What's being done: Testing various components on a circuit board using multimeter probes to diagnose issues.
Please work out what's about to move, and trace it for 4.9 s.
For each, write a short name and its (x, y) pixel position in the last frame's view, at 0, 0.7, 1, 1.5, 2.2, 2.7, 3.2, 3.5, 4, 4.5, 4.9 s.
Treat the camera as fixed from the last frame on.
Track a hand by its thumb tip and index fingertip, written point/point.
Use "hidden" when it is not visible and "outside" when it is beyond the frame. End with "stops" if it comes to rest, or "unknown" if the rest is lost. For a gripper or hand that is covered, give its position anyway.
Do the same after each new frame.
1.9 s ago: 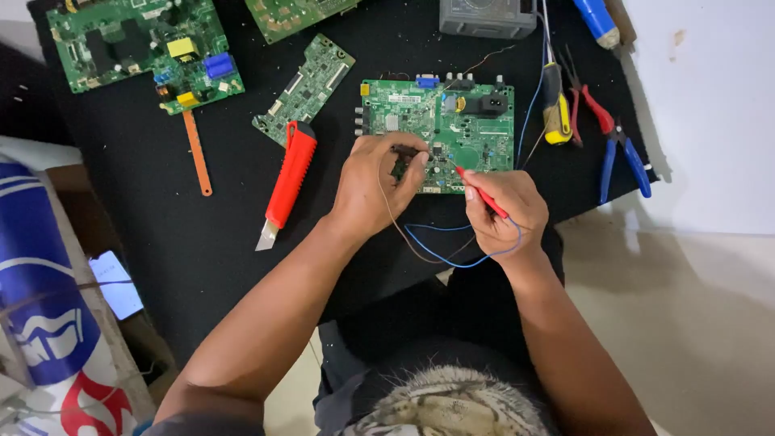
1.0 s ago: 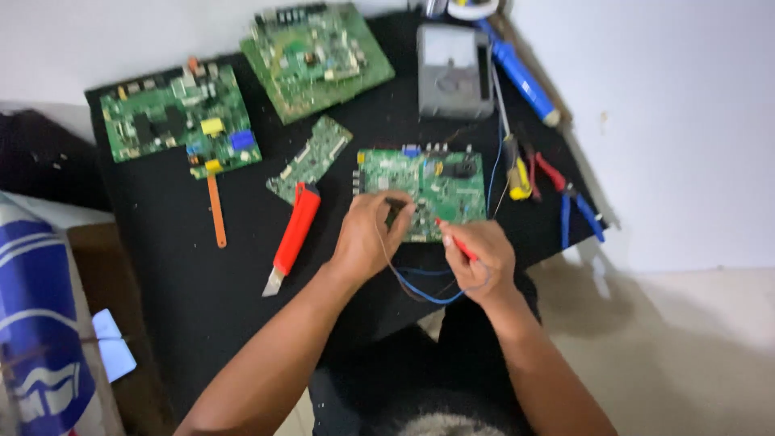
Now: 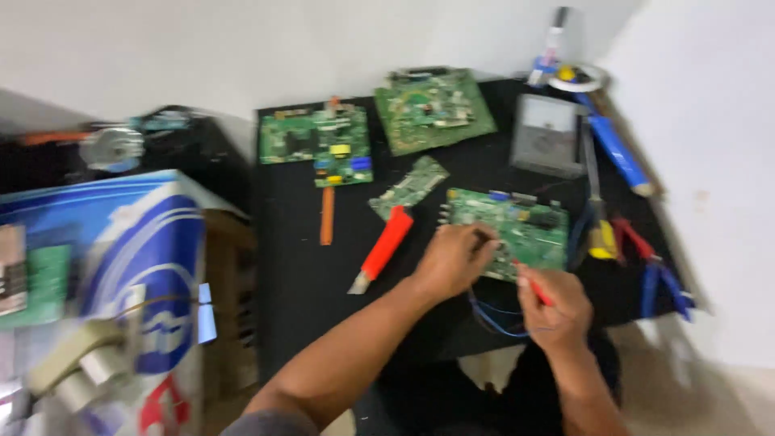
black multimeter probe: (483, 236) (486, 237) (485, 238) (486, 237) (488, 238) (489, 236) (488, 236) (488, 236) (487, 234) (497, 239) (499, 242)
left hand: (495, 243)/(496, 237) (504, 231)/(490, 247) (503, 243)/(498, 244) (504, 237)/(491, 246) (505, 238)/(496, 247) (507, 238)/(497, 247) (507, 236)/(495, 245) (508, 243)/(493, 260) (506, 242)/(501, 247) (516, 236)/(500, 250) (521, 243)/(503, 257)

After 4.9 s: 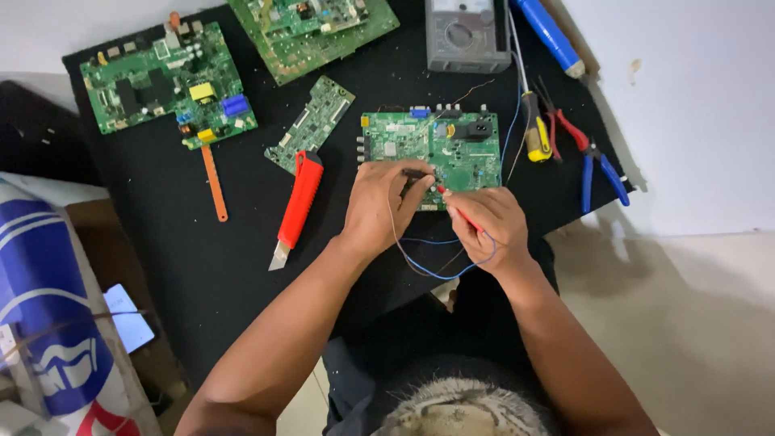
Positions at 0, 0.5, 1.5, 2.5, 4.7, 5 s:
red multimeter probe: (461, 210) (459, 210) (460, 210) (466, 177) (499, 220) (508, 219)
black multimeter probe: (413, 173) (412, 173) (412, 173) (402, 157) (371, 146) (371, 141)
left hand: (438, 169)/(421, 189) (435, 171)/(430, 172) (434, 167)/(425, 178) (418, 154)/(426, 149) (389, 149)/(388, 137) (388, 136)/(384, 131)
right hand: (454, 206)/(444, 198) (452, 206)/(444, 199) (452, 205)/(442, 199) (485, 195)/(487, 176) (486, 192)/(493, 204) (492, 193)/(502, 207)

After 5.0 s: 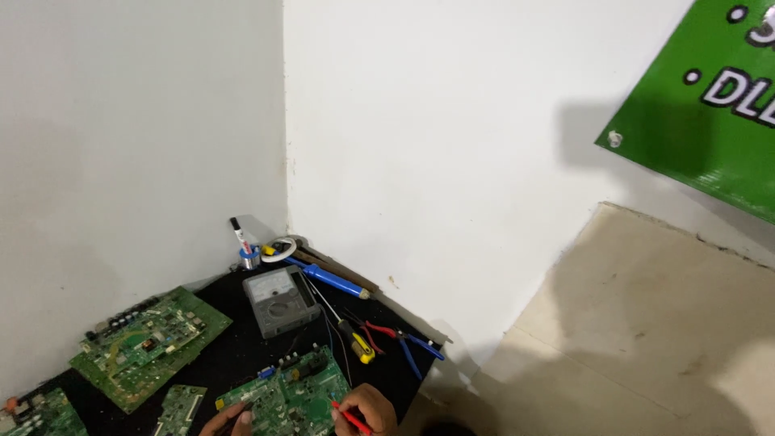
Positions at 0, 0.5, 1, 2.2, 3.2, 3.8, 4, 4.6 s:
red multimeter probe: (352, 419) (357, 420) (357, 411) (357, 409) (348, 413) (338, 425) (333, 431) (328, 434)
black multimeter probe: (234, 419) (227, 431) (227, 432) outside outside (253, 435) (254, 435) outside
left hand: (249, 405)/(245, 403) (243, 422)/(242, 413) (248, 418)/(248, 413) (248, 418)/(242, 418) (247, 419)/(245, 415) (273, 418)/(268, 416) (277, 425)/(268, 420) (279, 428)/(275, 425)
right hand: (333, 405)/(343, 412) (341, 410)/(353, 417) (339, 405)/(350, 407) (343, 399)/(332, 395) (324, 406)/(325, 404) (324, 417)/(325, 417) (320, 426)/(322, 423) (315, 429)/(311, 426)

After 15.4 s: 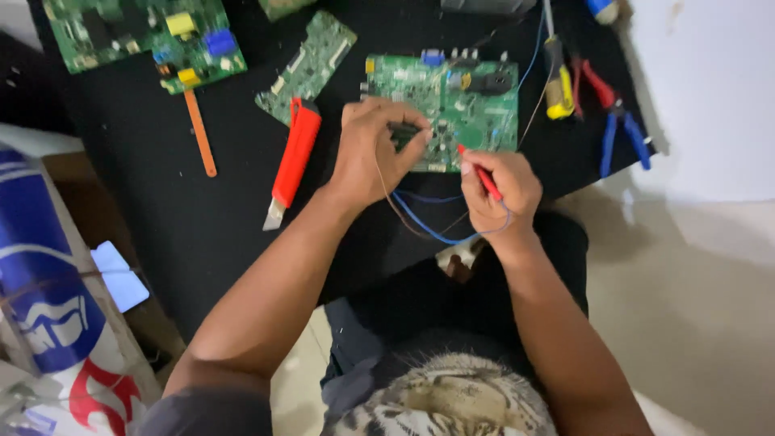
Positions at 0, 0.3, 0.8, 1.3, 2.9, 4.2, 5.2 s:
red multimeter probe: (482, 174) (477, 176) (476, 186) (477, 182) (475, 141) (509, 168) (513, 166)
black multimeter probe: (407, 128) (406, 129) (404, 131) (404, 129) (410, 129) (435, 151) (412, 105)
right hand: (469, 160)/(465, 155) (467, 165)/(466, 160) (463, 175)/(461, 171) (463, 169)/(460, 170) (460, 151)/(465, 126) (478, 160)/(487, 135) (480, 153)/(492, 136)

